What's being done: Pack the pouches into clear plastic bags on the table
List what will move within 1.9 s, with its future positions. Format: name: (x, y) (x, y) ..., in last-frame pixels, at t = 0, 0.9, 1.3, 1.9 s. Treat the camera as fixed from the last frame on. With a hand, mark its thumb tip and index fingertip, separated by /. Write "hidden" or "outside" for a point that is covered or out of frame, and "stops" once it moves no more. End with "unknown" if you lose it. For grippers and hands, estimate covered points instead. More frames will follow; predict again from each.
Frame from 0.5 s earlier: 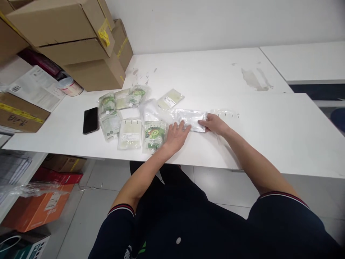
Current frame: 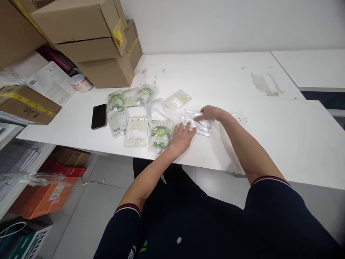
clear plastic bag with silver pouches: (193, 122) (189, 126) (188, 129) (189, 132)
left hand: (185, 136)/(194, 129) (180, 117)/(179, 109) (184, 123)/(184, 114) (189, 127)/(183, 124)
right hand: (194, 121)/(199, 117) (194, 132)/(193, 130) (194, 127)/(191, 114) (194, 122)/(197, 122)

